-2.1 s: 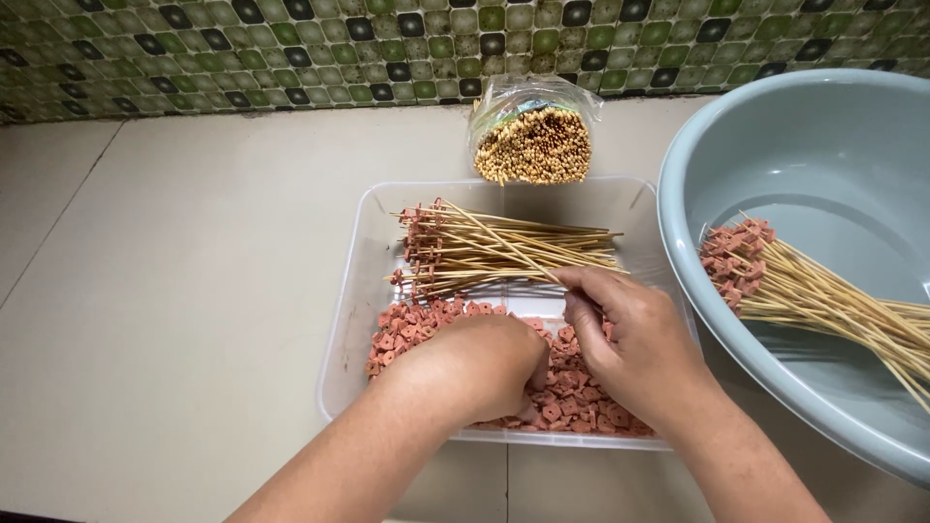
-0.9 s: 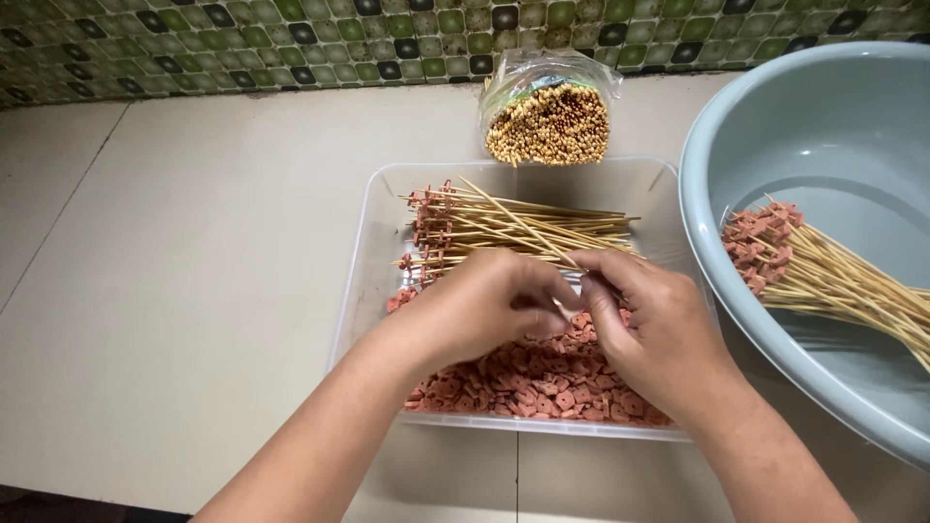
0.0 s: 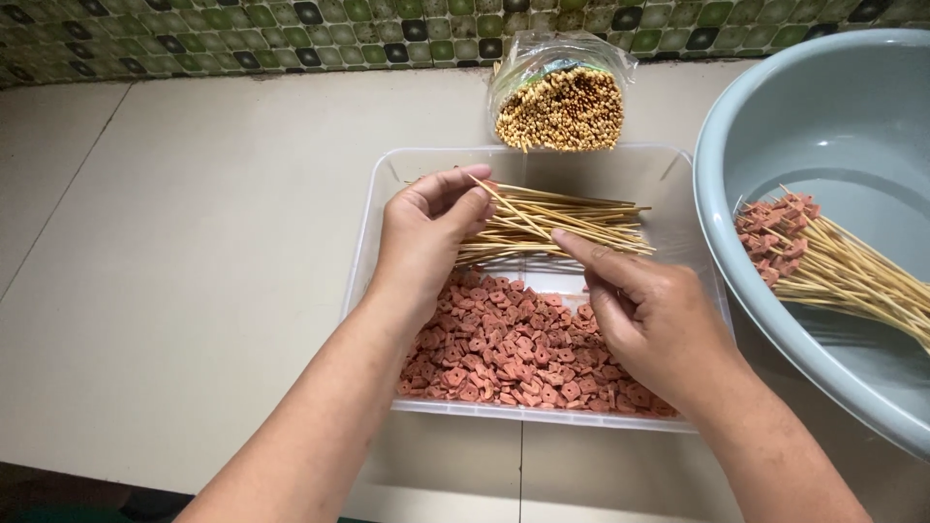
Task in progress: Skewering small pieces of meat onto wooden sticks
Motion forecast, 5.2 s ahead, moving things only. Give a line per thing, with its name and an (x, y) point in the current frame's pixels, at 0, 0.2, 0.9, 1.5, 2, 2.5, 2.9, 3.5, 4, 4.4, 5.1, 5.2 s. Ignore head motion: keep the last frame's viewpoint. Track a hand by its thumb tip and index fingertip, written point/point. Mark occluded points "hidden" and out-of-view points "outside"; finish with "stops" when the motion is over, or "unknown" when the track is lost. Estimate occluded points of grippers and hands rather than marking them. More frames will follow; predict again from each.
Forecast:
wooden skewer: (541, 231) (540, 232) (545, 234) (553, 236) (557, 242) (553, 247) (546, 241) hidden hidden hidden hidden hidden
wooden skewer: hidden hidden hidden hidden hidden hidden hidden hidden hidden hidden (607, 252) (619, 224)
small pink meat slice: (468, 177) (467, 179) (473, 185) (485, 190) hidden hidden hidden hidden hidden hidden hidden hidden
left hand: (485, 194)/(489, 170) (472, 184)/(465, 163) (478, 191)/(476, 164) (489, 198)/(489, 176) (491, 193)/(493, 186) (492, 201)/(483, 185) (503, 229)/(503, 219) (474, 203)/(481, 211) (545, 163)/(529, 133) (533, 159)/(524, 161) (689, 377)/(663, 389) (688, 397)/(671, 387)
right hand: (601, 289)/(559, 238) (601, 290)/(556, 239) (607, 291)/(558, 242) (606, 289)/(563, 237) (605, 285)/(568, 242) (602, 286)/(569, 254) (592, 284)/(567, 247) (585, 281)/(572, 244) (588, 284)/(569, 253) (590, 286)/(570, 267) (642, 234)/(598, 215) (618, 267)/(613, 204)

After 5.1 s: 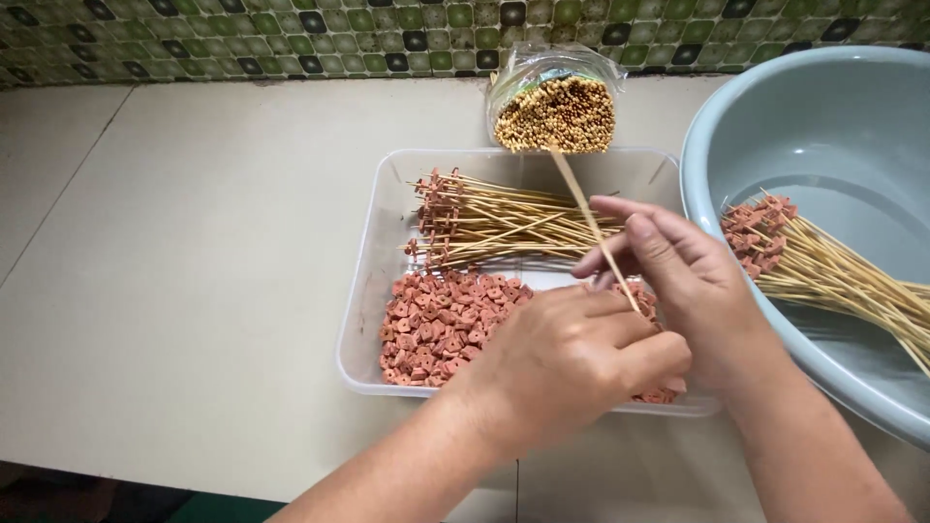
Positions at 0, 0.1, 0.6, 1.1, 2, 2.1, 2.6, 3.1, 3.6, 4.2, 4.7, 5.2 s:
wooden skewer: (599, 237) (610, 212) (606, 192) (600, 193) (597, 201) (597, 202) (597, 203) (581, 222) (544, 235) (548, 238) (542, 237) hidden
left hand: (675, 352)/(651, 363) (674, 373)/(658, 362) (603, 398)/(595, 363) (603, 394)/(610, 367) (617, 342)/(587, 356) (613, 339)/(586, 356) (629, 345)/(621, 342) (570, 229)/(569, 226) (481, 190)/(488, 198) (486, 182)/(494, 193) (503, 189)/(496, 172) (522, 211)/(519, 200)
right hand: (631, 222)/(590, 208) (608, 253)/(604, 196) (623, 239)/(603, 213) (617, 236)/(600, 210) (614, 241)/(590, 216) (614, 241)/(590, 216) (615, 241)/(588, 218) (599, 250)/(578, 221) (595, 285)/(548, 239) (596, 282)/(551, 237) (585, 272)/(562, 249) (609, 259)/(590, 218)

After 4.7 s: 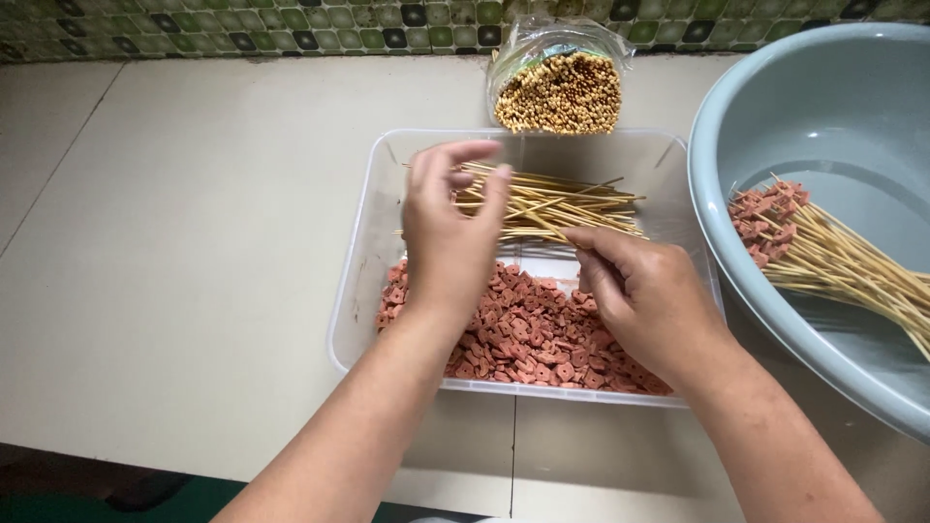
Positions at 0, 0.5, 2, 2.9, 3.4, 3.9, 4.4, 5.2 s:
wooden skewer: hidden hidden (579, 216) (567, 211) (563, 220) (591, 204) (551, 221) (554, 218)
left hand: (501, 171)/(493, 153) (520, 195)/(518, 184) (599, 356)/(604, 350) (589, 383)/(579, 357) (598, 361)/(594, 344) (584, 275)/(583, 273) (478, 171)/(488, 170) (489, 172)/(486, 155)
right hand: (585, 258)/(562, 235) (610, 245)/(591, 202) (598, 242)/(579, 220) (599, 244)/(581, 224) (595, 248)/(575, 230) (611, 235)/(592, 196) (597, 266)/(558, 221) (603, 261)/(562, 220)

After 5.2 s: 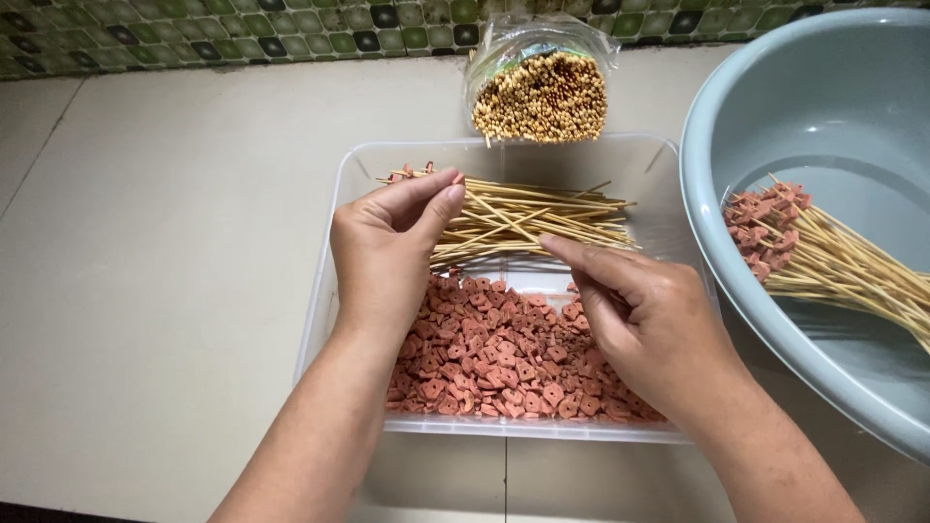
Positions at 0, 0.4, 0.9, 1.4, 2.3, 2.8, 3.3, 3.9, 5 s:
wooden skewer: (535, 240) (535, 244) (539, 185) hidden hidden hidden hidden hidden hidden
wooden skewer: hidden hidden hidden hidden (598, 214) (594, 225) (594, 225) (592, 225) (577, 216)
small pink meat slice: (458, 179) (469, 206) hidden hidden hidden hidden hidden hidden hidden
left hand: (461, 192)/(457, 172) (455, 211)/(480, 189) (467, 200)/(478, 196) (500, 130)/(492, 146) (594, 416)/(583, 392) (557, 388)/(575, 380) (533, 371)/(576, 367) (550, 410)/(564, 396) (576, 403)/(579, 378)
right hand: (590, 284)/(543, 242) (589, 290)/(543, 245) (552, 293)/(561, 206) (559, 287)/(559, 209) (608, 243)/(587, 217) (601, 250)/(580, 226) (602, 249)/(580, 226) (599, 251)/(576, 226) (590, 251)/(573, 231)

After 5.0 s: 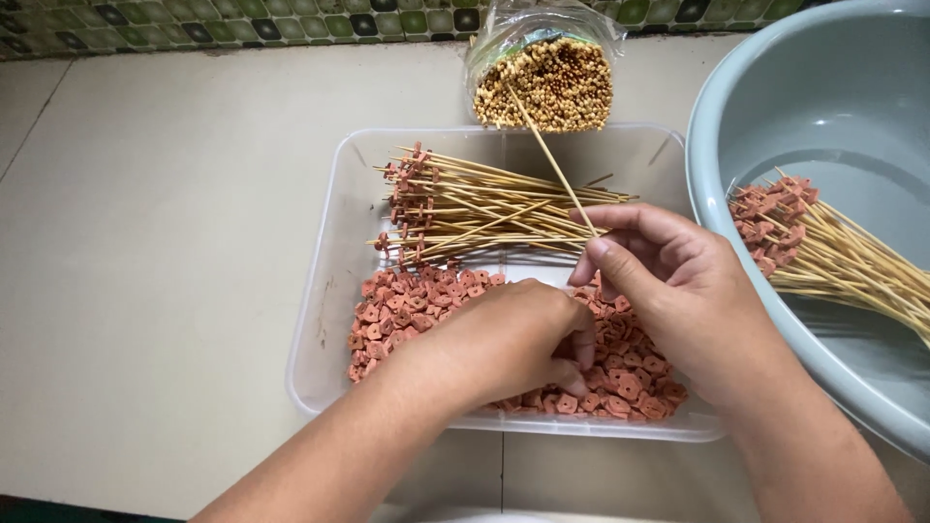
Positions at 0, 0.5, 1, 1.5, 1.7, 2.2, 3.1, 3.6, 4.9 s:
wooden skewer: (578, 206) (577, 228) (579, 226) (543, 235) (542, 234) (547, 233) hidden hidden hidden
left hand: (573, 397)/(576, 372) (584, 389)/(597, 373) (542, 297)/(548, 289) (467, 168)/(472, 149) (457, 167)/(457, 141) (449, 183)/(481, 158) (476, 215)/(472, 203) (508, 156)/(474, 133) (683, 318)/(670, 327)
right hand: (591, 243)/(573, 221) (588, 252)/(572, 234) (590, 255)/(575, 236) (586, 285)/(543, 227) (594, 288)/(544, 229) (588, 279)/(545, 229) (578, 260)/(567, 213) (574, 272)/(559, 225) (672, 199)/(619, 176)

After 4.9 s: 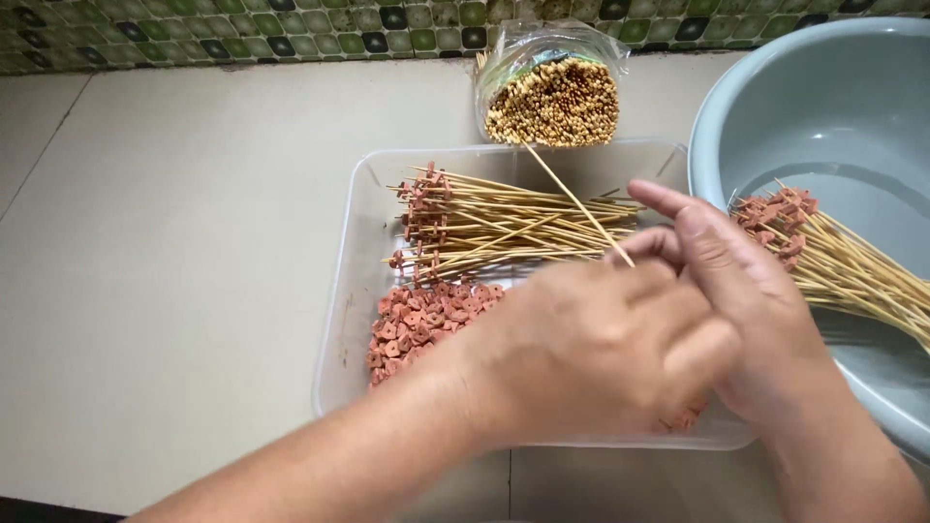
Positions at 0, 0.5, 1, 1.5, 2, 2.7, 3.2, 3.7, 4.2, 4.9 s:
wooden skewer: (613, 244) (593, 238) (580, 216) (577, 210) (579, 223) (579, 226) (597, 204) (580, 212) (564, 236) (563, 238)
small pink meat slice: hidden hidden hidden hidden hidden hidden (550, 385) (508, 264) (466, 140) (481, 168)
left hand: (706, 332)/(692, 340) (596, 408)/(603, 377) (568, 394)/(557, 406) (540, 379)/(595, 385) (528, 411)/(537, 408) (512, 362)/(527, 392) (536, 401)/(544, 394) (565, 268)/(572, 277) (458, 141)/(471, 144) (483, 173)/(485, 154)
right hand: (685, 215)/(630, 191) (616, 263)/(593, 229) (616, 266)/(594, 225) (618, 261)/(595, 226) (615, 261)/(589, 228) (613, 261)/(580, 233) (620, 259)/(603, 247) (622, 263)/(601, 246) (605, 280)/(568, 231) (606, 280)/(567, 234)

